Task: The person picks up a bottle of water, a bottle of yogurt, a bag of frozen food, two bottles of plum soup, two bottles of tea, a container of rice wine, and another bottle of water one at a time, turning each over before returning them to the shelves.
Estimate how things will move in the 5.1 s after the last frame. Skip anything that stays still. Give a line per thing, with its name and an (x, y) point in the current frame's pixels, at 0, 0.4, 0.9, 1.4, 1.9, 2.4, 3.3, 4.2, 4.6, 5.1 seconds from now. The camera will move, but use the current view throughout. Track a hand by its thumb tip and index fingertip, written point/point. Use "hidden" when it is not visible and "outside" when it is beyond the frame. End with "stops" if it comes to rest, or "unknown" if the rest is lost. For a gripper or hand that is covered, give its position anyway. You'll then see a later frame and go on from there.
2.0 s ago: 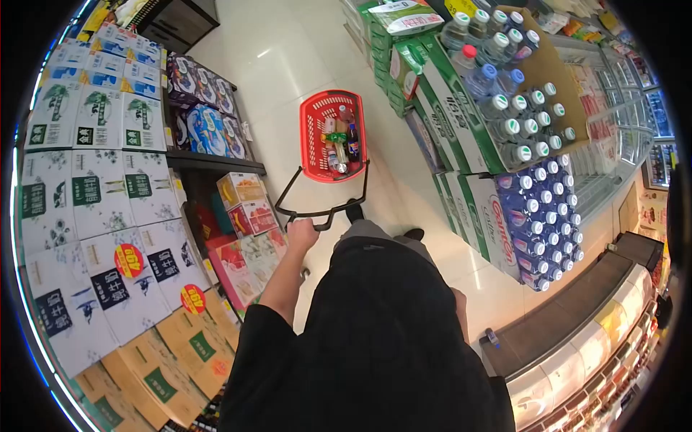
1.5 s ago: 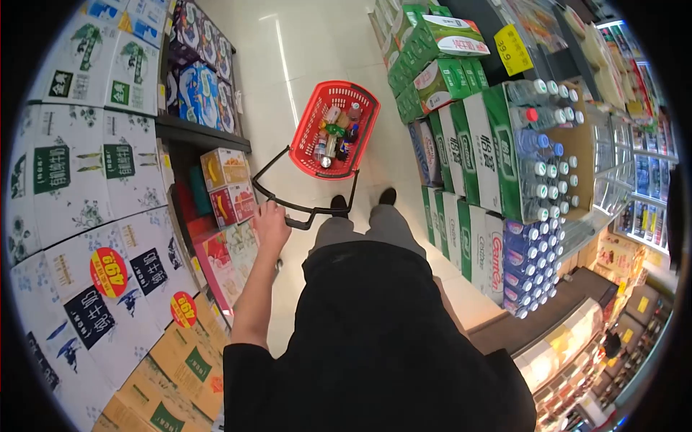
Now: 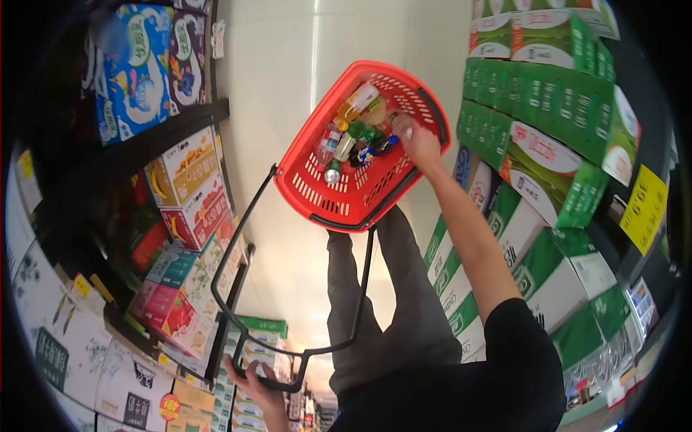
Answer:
red wheeled shopping basket: (362, 146) (362, 152) (369, 168) stops
clear water bottle with green label: (387, 125) (450, 325) outside outside outside outside outside outside (583, 411) (592, 365)
left hand: (259, 366)/(254, 363) (288, 398)/(286, 396) outside/(361, 415) outside outside outside outside outside outside/(434, 423) outside/(432, 427)
right hand: (407, 136)/(411, 126) (463, 359)/(482, 333) outside outside outside outside outside outside (589, 419)/(590, 408) (599, 371)/(598, 366)

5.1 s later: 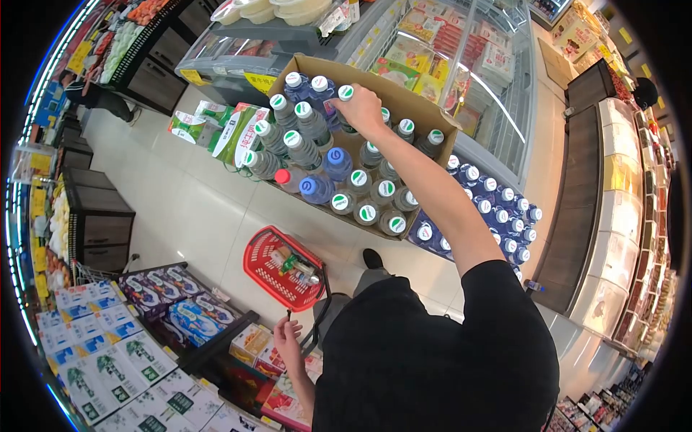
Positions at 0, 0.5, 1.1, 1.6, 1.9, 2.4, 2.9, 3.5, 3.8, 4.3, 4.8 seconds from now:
red wheeled shopping basket: (284, 268) (284, 268) (285, 268) (285, 268) (285, 269) (293, 272) (328, 302) (349, 297) (358, 302) (416, 305) (440, 296)
left hand: (287, 324)/(288, 318) (307, 341)/(307, 344) (302, 330)/(306, 347) (324, 343)/(326, 360) (334, 350)/(332, 366) (341, 360)/(336, 358) (396, 374)/(397, 386) (439, 333)/(445, 342) (444, 342)/(451, 349) (511, 323)/(516, 329) (534, 285)/(539, 290)
right hand: (333, 104)/(351, 96) (355, 107)/(372, 95) (415, 300)/(406, 280) (437, 381)/(438, 381) (428, 383)/(429, 378) (468, 390)/(466, 388) (466, 397)/(463, 396) (518, 370)/(514, 370) (537, 342)/(534, 341) (577, 295)/(574, 296) (582, 272)/(581, 272)

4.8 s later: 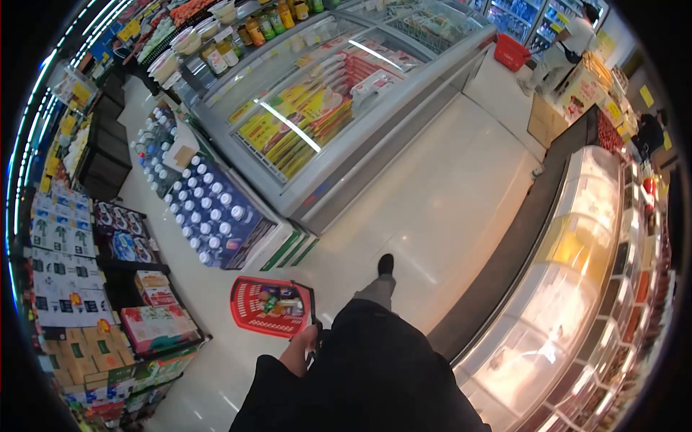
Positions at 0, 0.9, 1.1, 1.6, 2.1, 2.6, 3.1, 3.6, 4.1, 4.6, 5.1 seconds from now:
red wheeled shopping basket: (272, 307) (310, 284) (341, 269) (377, 229) (366, 211) (375, 208) (404, 162) (408, 142) (395, 145) stops
left hand: (322, 327)/(324, 335) (355, 281)/(367, 285) (389, 251)/(400, 255) (412, 193)/(427, 196) (392, 163)/(405, 163) (408, 175)/(419, 172) (425, 125)/(435, 124) (428, 101)/(440, 105) (424, 102)/(431, 112) (412, 94)/(417, 102) (394, 89)/(397, 96)
right hand: (429, 355)/(430, 355) (502, 230)/(501, 233) (519, 222)/(518, 225) (512, 196)/(512, 198) (492, 130)/(491, 132) (478, 99)/(480, 101) (478, 81)/(478, 85) (472, 78)/(473, 81) (446, 41)/(449, 47) outside outside

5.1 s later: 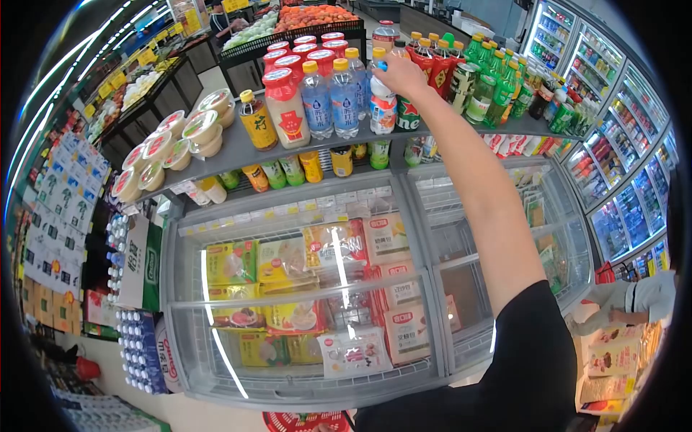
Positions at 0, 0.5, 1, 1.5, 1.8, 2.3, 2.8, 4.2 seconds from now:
white yogurt bottle with blue cap: (383, 100) (429, 242) (423, 346) (435, 356) (451, 346) (456, 353) (447, 343) (434, 345)
left hand: (322, 416)/(325, 418) (360, 364)/(356, 356) (417, 386)/(429, 373) (429, 390)/(454, 379) (467, 390)/(452, 372) (460, 402)/(451, 379) (461, 395)/(444, 373) (429, 397)/(446, 378)
right hand: (374, 71)/(387, 62) (460, 214)/(462, 200) (468, 339)/(458, 326) (461, 394)/(459, 362) (466, 386)/(464, 362) (486, 379)/(476, 360) (473, 387)/(468, 359) (477, 354)/(463, 333)

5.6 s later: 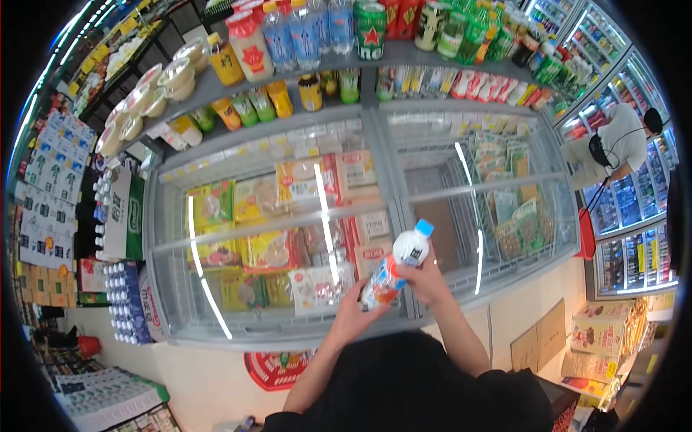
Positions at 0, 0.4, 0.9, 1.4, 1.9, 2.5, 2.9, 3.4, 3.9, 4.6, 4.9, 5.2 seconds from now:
red wheeled shopping basket: (281, 365) (281, 365) (281, 365) (281, 365) (281, 365) (281, 365) (283, 366) (283, 365) (298, 374) (329, 380) (342, 374) (354, 366)
white yogurt bottle with blue cap: (396, 267) (380, 230) (355, 53) (336, 31) (339, 25) (345, 34) stops
left hand: (390, 310)/(372, 281) (365, 261)/(343, 236) (328, 226)/(311, 206) (324, 242)/(320, 230) (324, 266)/(321, 257) (299, 370)/(301, 371) (317, 379)/(322, 382) (306, 378)/(312, 384) (315, 387)/(326, 394) (361, 391)/(368, 400) (383, 377)/(389, 385) (393, 367)/(403, 372)
right hand: (400, 265)/(401, 243) (387, 219)/(391, 196) (345, 47)/(358, 31) (323, 20)/(343, 6) (333, 17)/outside (425, 280)/(422, 275) (441, 305)/(440, 301) (440, 333)/(440, 329) (456, 368)/(454, 367) (454, 413)/(450, 413) (466, 400)/(464, 401) (500, 373)/(496, 373)

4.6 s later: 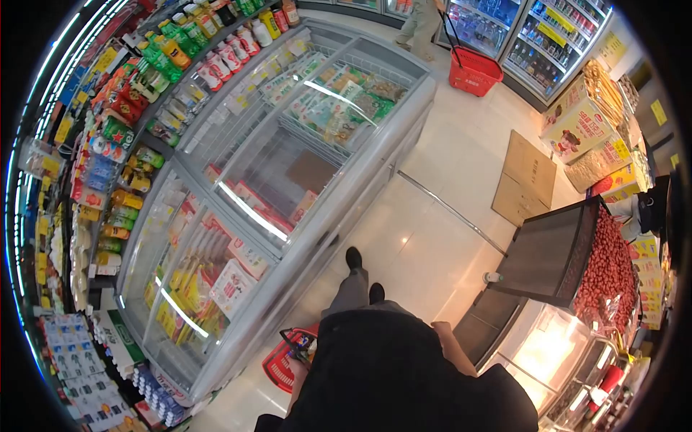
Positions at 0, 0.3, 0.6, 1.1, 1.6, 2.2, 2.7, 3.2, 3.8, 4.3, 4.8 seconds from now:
red wheeled shopping basket: (292, 357) (295, 347) (295, 334) (303, 317) (324, 295) (324, 298) (326, 297) (330, 294) (327, 303) stops
sliding glass freezer lid: (330, 151) (330, 151) (330, 151) (330, 151) (330, 151) (321, 141) (300, 123) (304, 130) stops
clear and yellow bag of frozen meatballs: (338, 130) (338, 130) (338, 130) (338, 130) (338, 130) (338, 130) (338, 130) (344, 136) (345, 132) (328, 123) (282, 152)
left hand: (288, 351)/(299, 357) (295, 329)/(302, 333) (291, 316)/(301, 315) (306, 298)/(318, 296) (343, 249)/(364, 250) (345, 248)/(355, 249) (346, 247)/(356, 249) (353, 235)/(361, 235) (335, 248)/(340, 249) (311, 141)/(320, 146) (279, 141)/(301, 129)
right hand: (432, 322)/(429, 324) (434, 301)/(434, 304) (443, 251)/(442, 253) (402, 154)/(403, 159) (373, 117)/(374, 128) (353, 122)/(353, 131) (315, 100)/(315, 107) (355, 134)/(358, 124) (348, 127)/(354, 128) (343, 117)/(345, 124) (328, 138)/(301, 138)

